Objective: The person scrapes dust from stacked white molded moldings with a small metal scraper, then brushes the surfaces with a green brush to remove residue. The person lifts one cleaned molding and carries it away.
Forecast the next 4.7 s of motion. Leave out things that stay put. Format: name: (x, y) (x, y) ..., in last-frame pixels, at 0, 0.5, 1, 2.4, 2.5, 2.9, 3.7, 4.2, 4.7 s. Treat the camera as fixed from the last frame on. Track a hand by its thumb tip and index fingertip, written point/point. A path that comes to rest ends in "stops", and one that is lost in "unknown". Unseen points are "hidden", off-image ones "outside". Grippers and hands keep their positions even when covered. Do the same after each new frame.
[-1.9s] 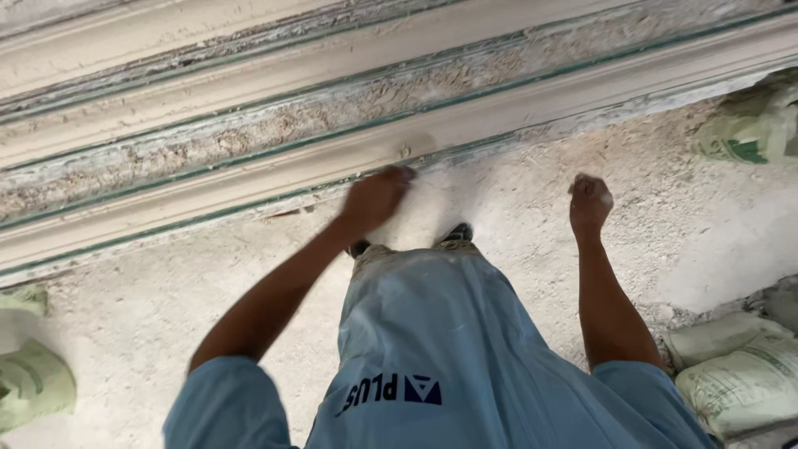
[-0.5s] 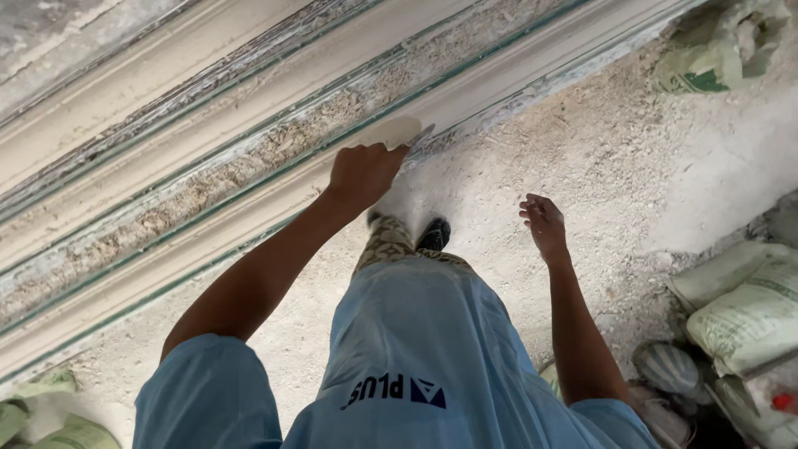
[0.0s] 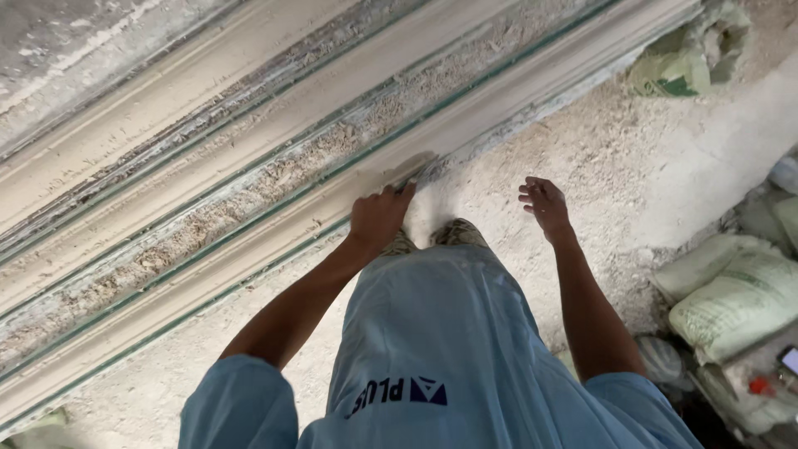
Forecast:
small metal scraper: (413, 177) (400, 185) (392, 221) (443, 162) (432, 169) (466, 162) (375, 189) (402, 172) (443, 150)
left hand: (397, 206)/(410, 183) (389, 204)/(399, 186) (394, 247)/(384, 227) (431, 185)/(435, 171) (422, 189)/(427, 172) (450, 194)/(451, 174) (373, 212)/(380, 200) (402, 197)/(407, 181) (432, 176)/(441, 160)
right hand: (529, 180)/(524, 174) (628, 73)/(619, 71) (648, 4)/(624, 6) (607, 78)/(610, 71) (606, 83)/(612, 70) (587, 88)/(593, 71) (493, 137)/(501, 110) (499, 156)/(494, 148) (543, 140)/(539, 147)

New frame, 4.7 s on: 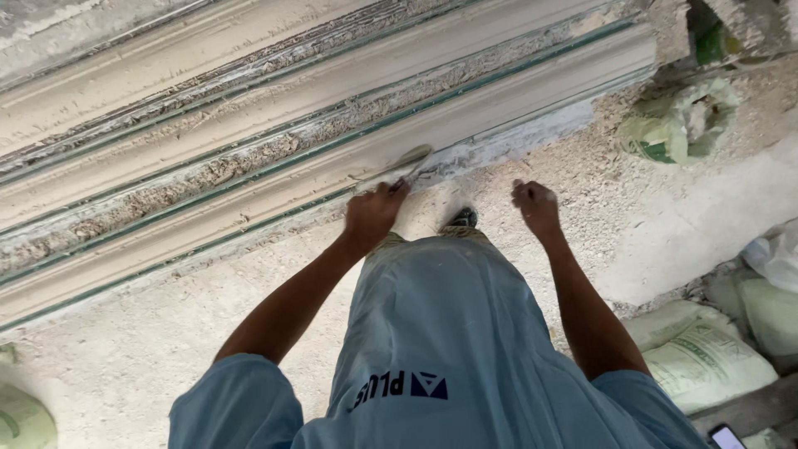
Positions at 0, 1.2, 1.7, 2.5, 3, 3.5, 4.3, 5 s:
small metal scraper: (411, 173) (447, 147) (448, 151) (462, 153) (471, 152) (468, 153) (472, 163) (467, 151)
left hand: (397, 197)/(407, 183) (429, 164)/(438, 158) (429, 162)/(437, 149) (436, 174)/(447, 161) (438, 171)/(450, 156) (445, 175)/(458, 159) (440, 179)/(457, 165) (455, 160)/(467, 151)
right hand: (514, 180)/(510, 186) (619, 83)/(606, 80) (628, 85)/(610, 84) (637, 92)/(611, 95) (633, 94)/(611, 92) (630, 94)/(608, 99) (631, 94)/(614, 92) (635, 89)/(616, 78)

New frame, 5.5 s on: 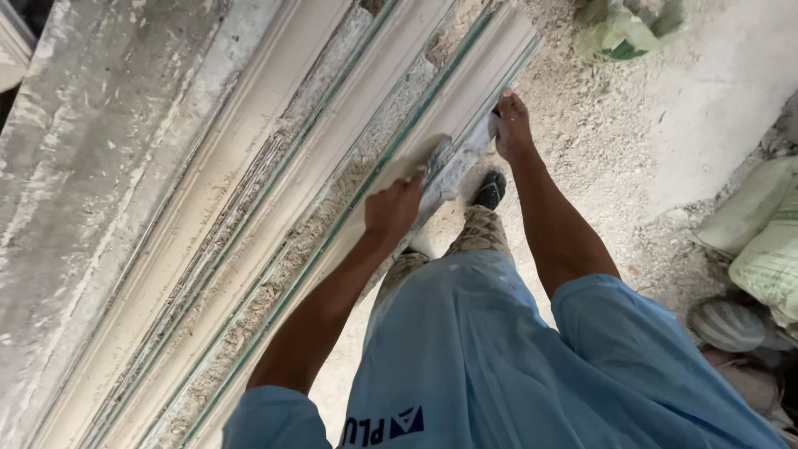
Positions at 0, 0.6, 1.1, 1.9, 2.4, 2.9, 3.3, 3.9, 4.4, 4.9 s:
small metal scraper: (431, 163) (417, 188) (432, 169) (515, 56) (520, 45) (414, 206) (538, 54) (451, 75) (463, 78) (466, 53)
long white molding with green edges: (318, 277) (318, 277) (318, 277) (318, 277) (318, 277) (318, 277) (318, 277) (347, 273) (342, 285) (327, 297)
left hand: (411, 198)/(416, 181) (409, 208)/(412, 184) (419, 186)/(423, 167) (499, 85)/(505, 58) (515, 71)/(518, 54) (387, 243)/(400, 216) (522, 74)/(519, 66) (445, 107)/(434, 92) (452, 116)/(440, 99) (461, 95)/(443, 81)
right hand: (503, 69)/(489, 86) (502, 70)/(487, 82) (491, 84)/(486, 80) (489, 87)/(482, 94) (483, 96)/(471, 93) (534, 85)/(524, 81) (528, 89)/(522, 101) (549, 5)/(521, 23) (537, 20)/(525, 38) (482, 73)/(482, 89)

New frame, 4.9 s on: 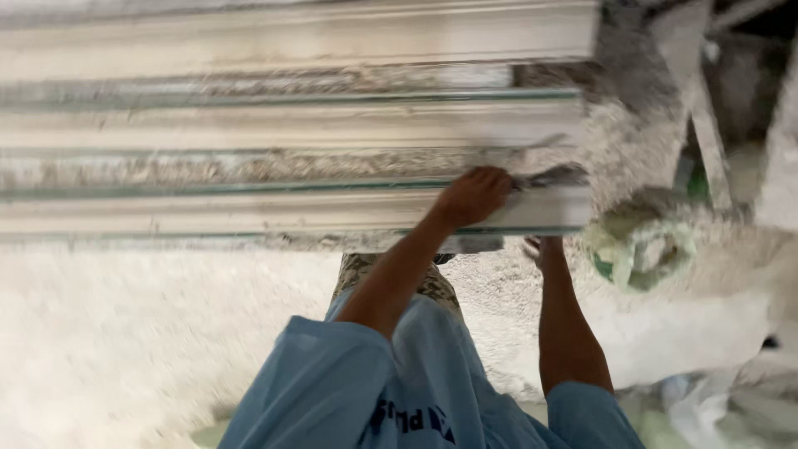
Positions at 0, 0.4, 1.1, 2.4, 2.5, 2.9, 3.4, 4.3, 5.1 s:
small metal scraper: (544, 178) (470, 253) (59, 418) outside outside outside outside outside outside
long white molding with green edges: (262, 213) outside outside outside outside outside outside outside outside
left hand: (509, 198)/(510, 175) (466, 254)/(464, 238) (156, 376)/(152, 376) outside outside outside outside outside outside
right hand: (536, 197)/(523, 203) (499, 245)/(496, 253) (175, 316)/(196, 314) outside outside outside outside outside outside

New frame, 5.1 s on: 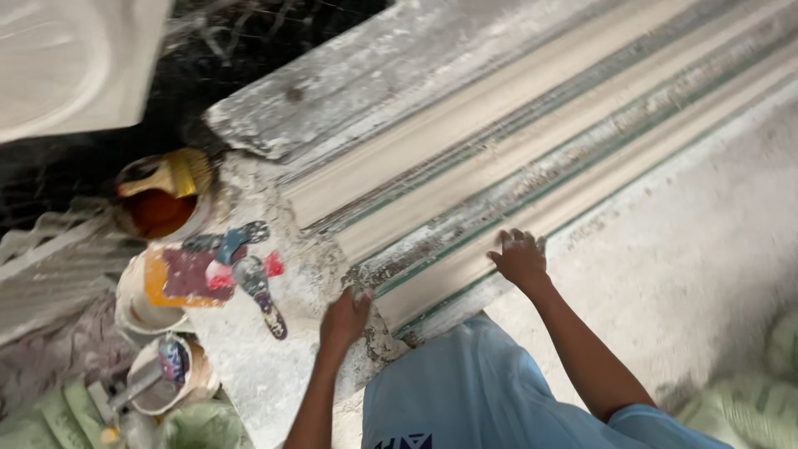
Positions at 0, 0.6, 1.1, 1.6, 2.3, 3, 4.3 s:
green hand brush: hidden hidden outside outside (286, 270) (366, 219) (213, 191)
long white molding with green edges: (598, 178) (583, 185) stops
left hand: (369, 292)/(356, 292) (314, 82)/(302, 39) outside outside (300, 282)/(293, 280) (392, 211)/(365, 201) (226, 199)/(222, 200)
right hand: (489, 254)/(504, 234) (451, 17)/outside outside outside (460, 169)/(455, 146) (473, 161)/(465, 152) (478, 153)/(471, 140)

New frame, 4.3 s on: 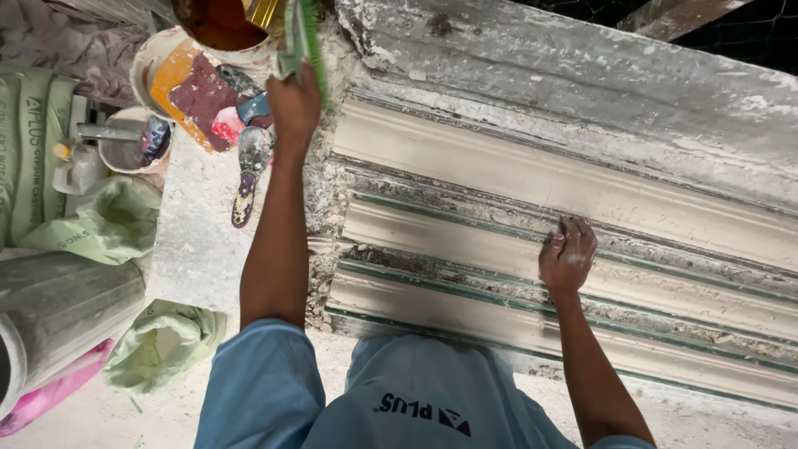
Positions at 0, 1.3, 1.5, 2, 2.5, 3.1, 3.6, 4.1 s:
green hand brush: (303, 44) (320, 65) (339, 79) (367, 100) (332, 85) (385, 93) (528, 158) (512, 215)
left hand: (307, 64)/(305, 59) (304, 66)/(310, 80) (324, 69)/(324, 85) (387, 125)/(385, 140) (333, 90)/(337, 95) (372, 98)/(367, 88) (518, 152)/(529, 114) (521, 213)/(517, 200)

